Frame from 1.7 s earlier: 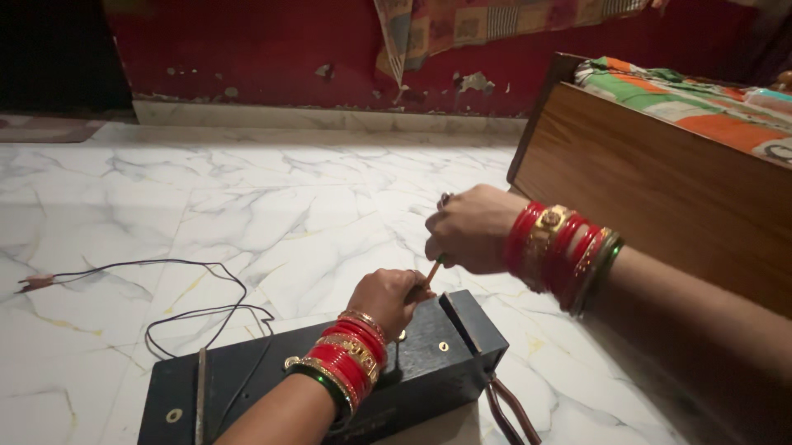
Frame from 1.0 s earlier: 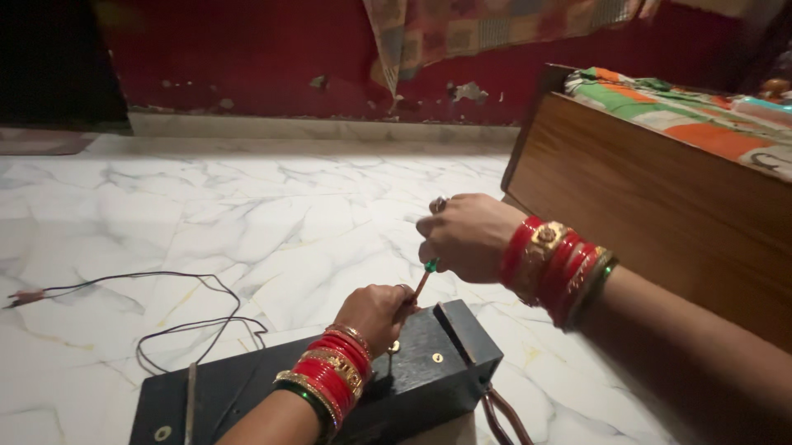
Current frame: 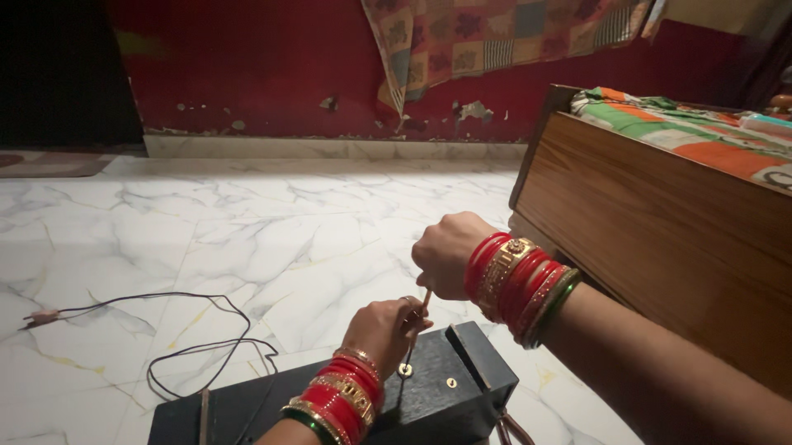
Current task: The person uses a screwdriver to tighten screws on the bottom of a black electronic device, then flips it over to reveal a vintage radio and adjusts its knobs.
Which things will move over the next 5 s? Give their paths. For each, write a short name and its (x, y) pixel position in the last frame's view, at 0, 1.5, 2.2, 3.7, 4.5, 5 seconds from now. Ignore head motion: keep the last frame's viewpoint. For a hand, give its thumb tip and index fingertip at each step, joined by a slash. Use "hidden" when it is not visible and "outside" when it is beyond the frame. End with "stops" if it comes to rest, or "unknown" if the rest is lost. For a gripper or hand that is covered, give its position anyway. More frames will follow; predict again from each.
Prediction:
screwdriver with green handle and orange shaft: (427, 299) (432, 302) (428, 312) (434, 308) (446, 316) (436, 313)
left hand: (430, 319)/(424, 314) (430, 322)/(427, 325) (433, 325)/(420, 329) (443, 317)/(431, 322) (374, 443)/(343, 352) outside/(340, 350)
right hand: (424, 285)/(455, 272) (434, 290)/(436, 281) (433, 309)/(449, 296) (450, 298)/(462, 286) (465, 290)/(470, 285) (479, 295)/(483, 296)

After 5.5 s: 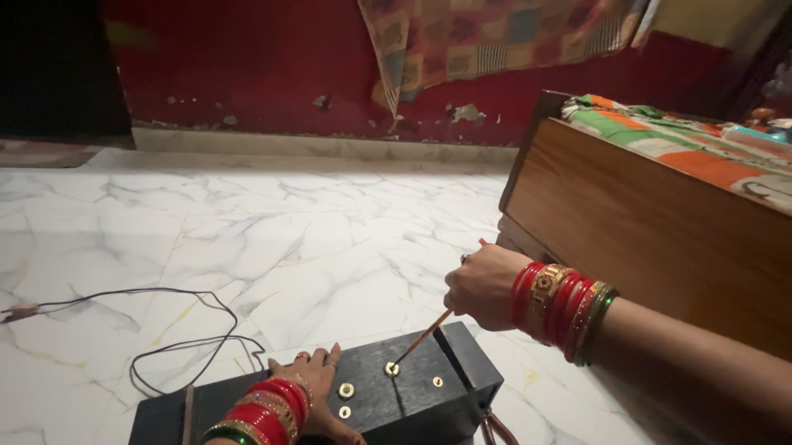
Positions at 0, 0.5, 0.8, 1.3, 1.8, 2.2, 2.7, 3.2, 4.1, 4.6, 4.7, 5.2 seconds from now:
screwdriver with green handle and orange shaft: (445, 315) (440, 319) (442, 322) (441, 322) (437, 319) (419, 324) (427, 310) (405, 319) (417, 318) (448, 324) (443, 322) (431, 311)
right hand: (469, 303)/(469, 309) (456, 307)/(473, 313) (461, 316)/(476, 320) (460, 313)/(473, 318) (461, 307)/(475, 315) (431, 306)/(443, 301) (449, 291)/(456, 291) (429, 309)/(442, 298) (439, 303)/(446, 299) (473, 316)/(476, 314) (477, 317)/(479, 317) (459, 305)/(466, 299)

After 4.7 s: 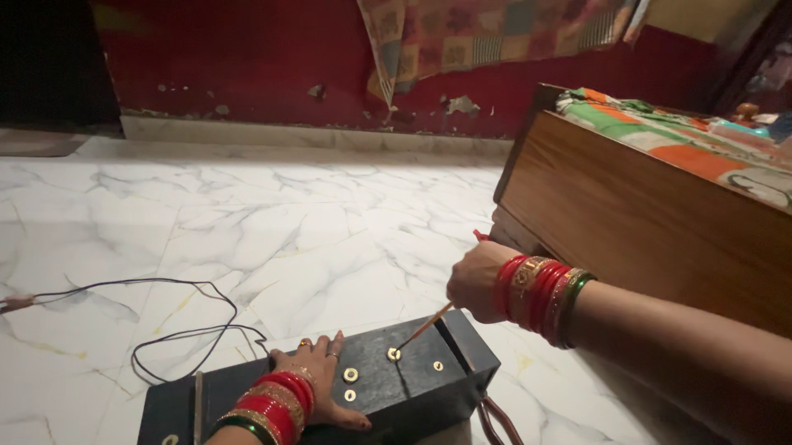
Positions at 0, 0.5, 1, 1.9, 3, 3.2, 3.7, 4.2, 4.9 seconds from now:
screwdriver with green handle and orange shaft: (445, 308) (435, 297) (447, 304) (434, 304) (410, 314) (410, 316) (420, 301) (421, 307) (462, 275)
left hand: (364, 431)/(333, 340) (366, 432)/(336, 336) (368, 432)/(337, 338) (364, 430)/(336, 340) (419, 312)/(410, 319) (419, 325)/(397, 340) (358, 400)/(326, 334) outside/(330, 339) (335, 441)/(327, 331)
right hand: (479, 303)/(481, 302) (463, 291)/(469, 285) (465, 297)/(483, 294) (466, 292)/(474, 291) (428, 315)/(437, 293) (434, 306)/(446, 293) (447, 285)/(459, 280) (432, 283)/(441, 277) (474, 283)/(483, 280)

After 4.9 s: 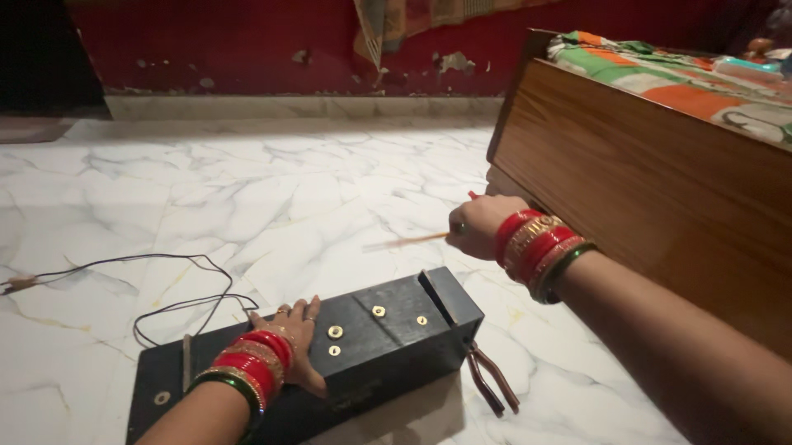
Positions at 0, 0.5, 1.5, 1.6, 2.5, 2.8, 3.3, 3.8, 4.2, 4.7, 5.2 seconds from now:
screwdriver with green handle and orange shaft: (439, 235) (485, 302) (487, 359) stops
black vintage radio with tan grilles: (311, 365) (311, 365) (311, 365) (311, 365) (326, 354) (326, 356) (322, 353) (323, 352) (326, 345) stops
left hand: (322, 398)/(312, 298) (320, 396)/(311, 299) (334, 392)/(308, 304) (323, 365)/(290, 290) outside/(184, 340) outside/(175, 349) outside/(175, 338) (145, 434)/(175, 335) outside/(183, 329) (160, 411)/(182, 322) (166, 402)/(177, 320)
right hand: (452, 242)/(462, 239) (493, 313)/(494, 310) (488, 316)/(497, 301) (480, 301)/(488, 285) (349, 382)/(330, 300) (346, 379)/(331, 301) (336, 371)/(331, 301) (342, 384)/(336, 302) (338, 376)/(333, 299) (342, 354)/(330, 288) (340, 351)/(328, 287)

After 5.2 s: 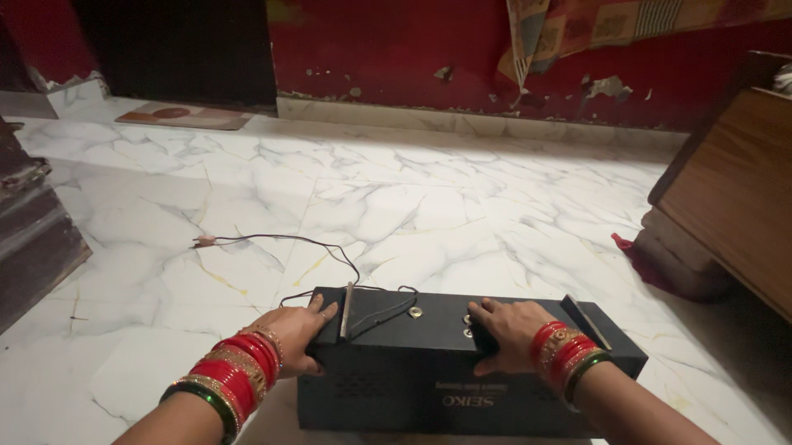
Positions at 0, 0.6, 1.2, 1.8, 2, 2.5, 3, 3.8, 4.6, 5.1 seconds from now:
black vintage radio with tan grilles: (465, 362) (466, 350) (468, 342) (469, 339) (465, 353) (471, 337) (472, 344) (474, 341) (479, 347) (480, 336)
black power cord with plug: (339, 267) (339, 267) (339, 267) (339, 267) (339, 267) (330, 261) (284, 257) (317, 269) stops
left hand: (316, 376)/(332, 300) (313, 372)/(333, 300) (305, 365)/(331, 296) (321, 395)/(320, 312) (365, 374)/(300, 284) (323, 346)/(322, 318) (254, 279)/(251, 296) (347, 272)/(313, 254) (375, 360)/(422, 321) (389, 390)/(434, 332)
right hand: (479, 376)/(471, 302) (474, 383)/(475, 302) (494, 372)/(467, 285) (491, 393)/(475, 298) (476, 399)/(471, 307) (484, 385)/(480, 298) (482, 385)/(473, 300) (486, 393)/(478, 301) (508, 390)/(492, 326) (510, 390)/(492, 326)

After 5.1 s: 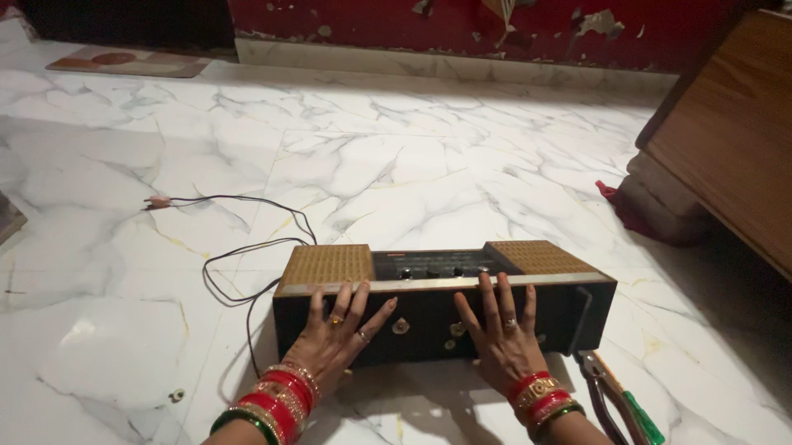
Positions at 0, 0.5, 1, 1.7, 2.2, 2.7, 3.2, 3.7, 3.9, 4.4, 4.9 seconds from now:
black vintage radio with tan grilles: (443, 302) (438, 303) (440, 301) (443, 297) (447, 298) (444, 295) (464, 282) (472, 286) stops
black power cord with plug: (275, 240) (275, 240) (275, 240) (275, 240) (275, 240) (275, 240) (275, 240) (275, 240) (264, 238) (274, 242) (302, 236)
left hand: (349, 359)/(392, 301) (350, 348)/(392, 318) (353, 394)/(396, 347) (364, 398)/(396, 344) (336, 311)/(319, 278) (343, 347)/(303, 275) (395, 374)/(342, 294) (298, 312)/(315, 279) (309, 323)/(321, 295) (313, 281)/(292, 276) (370, 244)/(351, 240)
right hand: (475, 352)/(456, 289) (461, 351)/(460, 287) (463, 359)/(467, 301) (461, 355)/(472, 316) (458, 340)/(454, 309) (428, 373)/(437, 296) (515, 324)/(475, 275) (424, 294)/(422, 270) (383, 305)/(391, 269) (379, 311)/(397, 272) (368, 270)/(359, 256)

